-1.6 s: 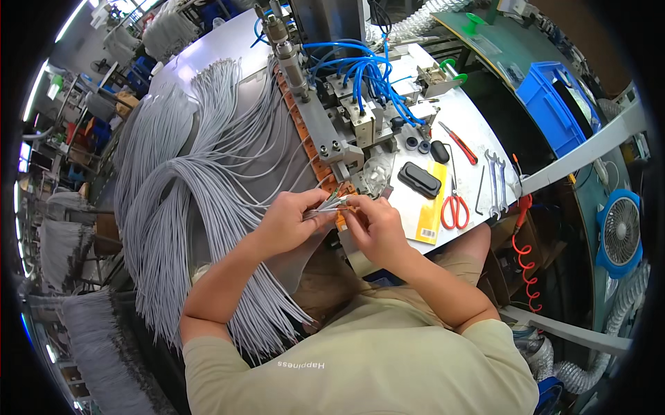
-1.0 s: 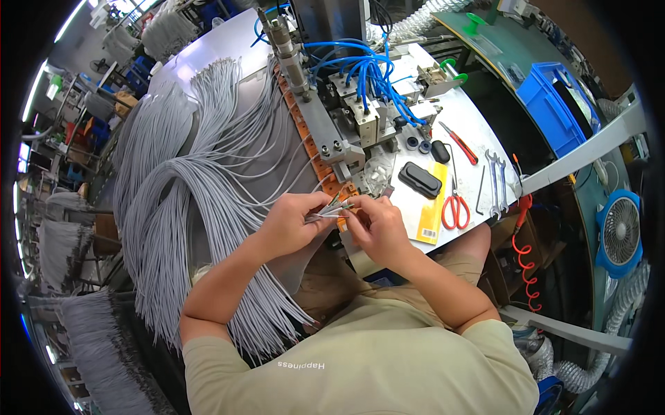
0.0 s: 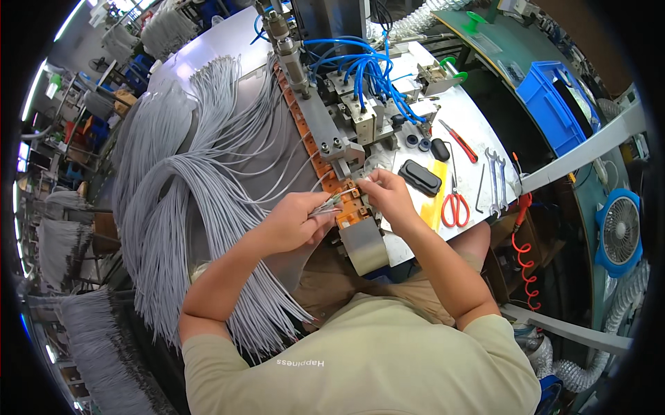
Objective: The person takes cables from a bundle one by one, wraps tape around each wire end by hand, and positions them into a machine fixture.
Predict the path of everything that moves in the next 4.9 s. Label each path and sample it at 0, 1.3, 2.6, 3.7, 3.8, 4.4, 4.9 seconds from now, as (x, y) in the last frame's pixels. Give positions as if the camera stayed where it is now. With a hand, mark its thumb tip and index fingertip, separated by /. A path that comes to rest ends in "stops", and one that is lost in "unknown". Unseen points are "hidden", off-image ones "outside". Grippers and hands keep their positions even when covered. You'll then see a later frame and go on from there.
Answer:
gray cable: (335, 197) (309, 159) stops
gray cable: hidden (330, 209) (322, 180) hidden hidden hidden hidden
left hand: (330, 233)/(337, 223) (333, 214)/(327, 202) (319, 207)/(323, 189) (335, 214)/(332, 206) (335, 214)/(332, 206) (335, 219)/(330, 214) (324, 207)/(328, 193)
right hand: (359, 181)/(365, 187) (341, 214)/(343, 204) (374, 169)/(378, 178) (347, 219)/(349, 208) (345, 216)/(345, 206) (342, 217)/(346, 211) (348, 197)/(358, 197)

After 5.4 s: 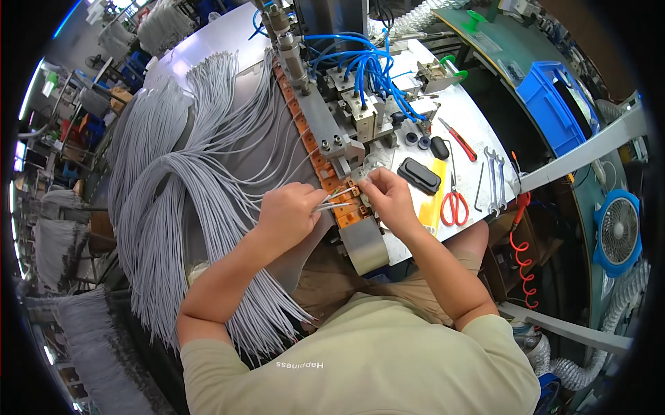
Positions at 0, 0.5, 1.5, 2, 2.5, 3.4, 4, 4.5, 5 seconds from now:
gray cable: (337, 195) (337, 195) (308, 159) (308, 159) (308, 159) (308, 159) (308, 159) hidden hidden
gray cable: hidden hidden (332, 203) (331, 208) (333, 214) (340, 193) (322, 178) stops
left hand: (315, 211)/(323, 196) (317, 211)/(323, 196) (334, 207)/(335, 202) (334, 212)/(332, 197) (337, 215)/(334, 206) (331, 224)/(336, 213) (332, 213)/(333, 208) (334, 215)/(327, 201) (336, 220)/(334, 209)
right hand: (361, 182)/(366, 189) (361, 180)/(366, 187) (348, 205)/(350, 196) (345, 208)/(344, 200) (344, 209)/(347, 203) (359, 178)/(366, 184) (355, 206)/(360, 204) (344, 215)/(345, 207) (345, 218)/(348, 210)

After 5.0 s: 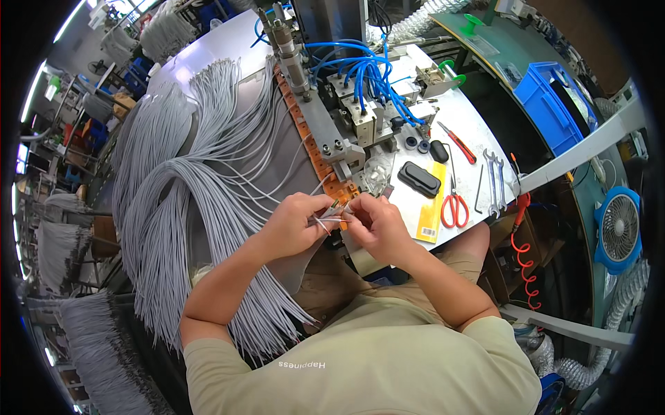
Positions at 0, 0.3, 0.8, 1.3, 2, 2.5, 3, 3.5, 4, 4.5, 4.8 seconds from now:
gray cable: (334, 219) (333, 218) (340, 197) (344, 195) (344, 195) hidden hidden hidden hidden hidden hidden
gray cable: hidden hidden hidden hidden (333, 220) (332, 213) (339, 197) stops
left hand: (337, 223)/(335, 212) (330, 219)/(333, 208) (332, 229)/(343, 211) (332, 218)/(335, 204) (335, 221)/(333, 210) (330, 217)/(334, 210) (332, 233)/(340, 219) (330, 224)/(339, 209) (317, 216)/(322, 205) (320, 215)/(324, 205) (324, 211)/(327, 204)
right hand: (346, 221)/(349, 213) (344, 213)/(350, 208) (360, 183)/(366, 189) (365, 199)/(369, 201) (346, 217)/(349, 209) (345, 215)/(353, 209) (358, 184)/(365, 189) (359, 183)/(367, 189) (358, 184)/(363, 189) (360, 183)/(366, 189) (366, 182)/(370, 189)

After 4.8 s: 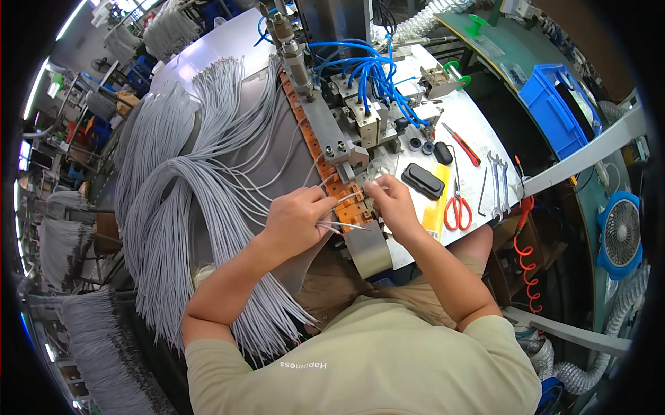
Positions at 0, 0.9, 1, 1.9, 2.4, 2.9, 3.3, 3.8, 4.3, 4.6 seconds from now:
bunch of gray cables: (322, 223) (318, 215) (317, 215) (314, 214) (330, 227) (315, 210) (317, 212) (320, 217) (316, 210) (324, 242)
gray cable: (344, 198) (324, 182) (324, 182) (324, 182) (324, 182) hidden hidden hidden hidden hidden
gray cable: hidden (338, 216) (337, 215) (334, 205) (342, 200) (325, 182) (325, 182) (325, 182) hidden hidden
left hand: (326, 212)/(329, 206) (333, 214)/(337, 203) (333, 214)/(336, 204) (335, 211)/(340, 205) (338, 254)/(349, 246) (334, 210)/(337, 204) (336, 212)/(335, 204) (334, 219)/(339, 208) (331, 213)/(338, 202) (332, 245)/(347, 239)
right hand: (369, 184)/(373, 190) (351, 216)/(351, 206) (350, 218)/(352, 206) (352, 200)/(362, 194) (363, 185)/(369, 190) (363, 208)/(370, 208) (349, 215)/(351, 206) (350, 218)/(352, 209) (354, 200)/(362, 194) (363, 187)/(370, 192)

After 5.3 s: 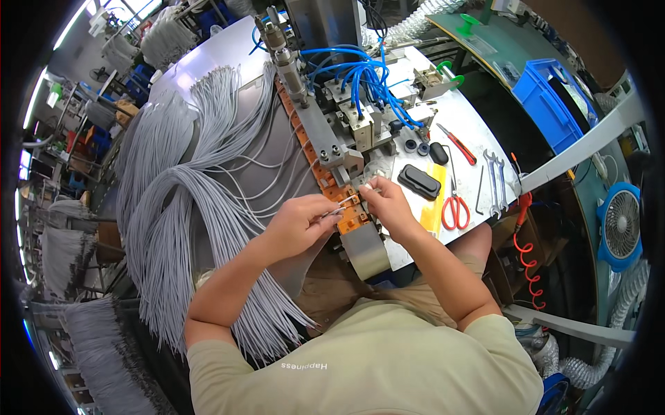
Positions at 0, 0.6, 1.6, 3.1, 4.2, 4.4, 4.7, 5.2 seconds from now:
bunch of gray cables: (322, 216) (317, 215) (315, 216) (316, 226) (315, 215) (314, 215) (315, 219) (319, 238)
gray cable: hidden (334, 209) (334, 212) (318, 188) hidden hidden hidden hidden
left hand: (335, 218)/(340, 206) (334, 215)/(335, 210) (330, 221)/(335, 219) (332, 229)/(339, 222) (334, 214)/(336, 208) (334, 215)/(335, 208) (335, 220)/(338, 216) (342, 239)/(358, 230)
right hand: (359, 187)/(364, 192) (345, 216)/(349, 206) (345, 216)/(349, 211) (574, 268)/(494, 308) (348, 214)/(349, 206) (346, 215)/(348, 208) (347, 217)/(350, 210) (365, 190)/(371, 194)

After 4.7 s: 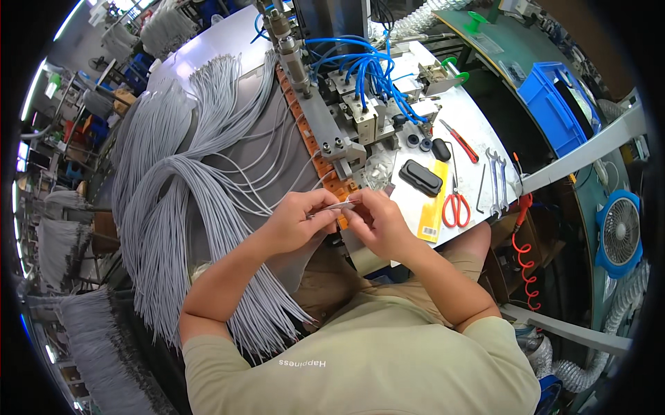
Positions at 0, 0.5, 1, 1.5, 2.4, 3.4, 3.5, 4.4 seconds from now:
bunch of gray cables: (315, 213) (319, 233) (318, 214) (314, 211) (314, 213) hidden hidden hidden
gray cable: (336, 206) (341, 196) (342, 194) (344, 194) (344, 194) hidden hidden hidden
gray cable: hidden hidden hidden (339, 206) (337, 210) (344, 194) (345, 194) (324, 179)
left hand: (335, 215)/(339, 211) (343, 235)/(359, 226) (336, 217)/(343, 212) (336, 211)/(340, 204) (333, 218)/(341, 214) (334, 215)/(344, 203) (333, 215)/(343, 205) (332, 209)/(336, 198)
right hand: (348, 212)/(351, 205) (366, 185)/(372, 188) (360, 181)/(365, 188) (350, 214)/(355, 208) (347, 207)/(353, 204) (360, 183)/(367, 188) (360, 182)/(366, 187) (347, 206)/(351, 200)

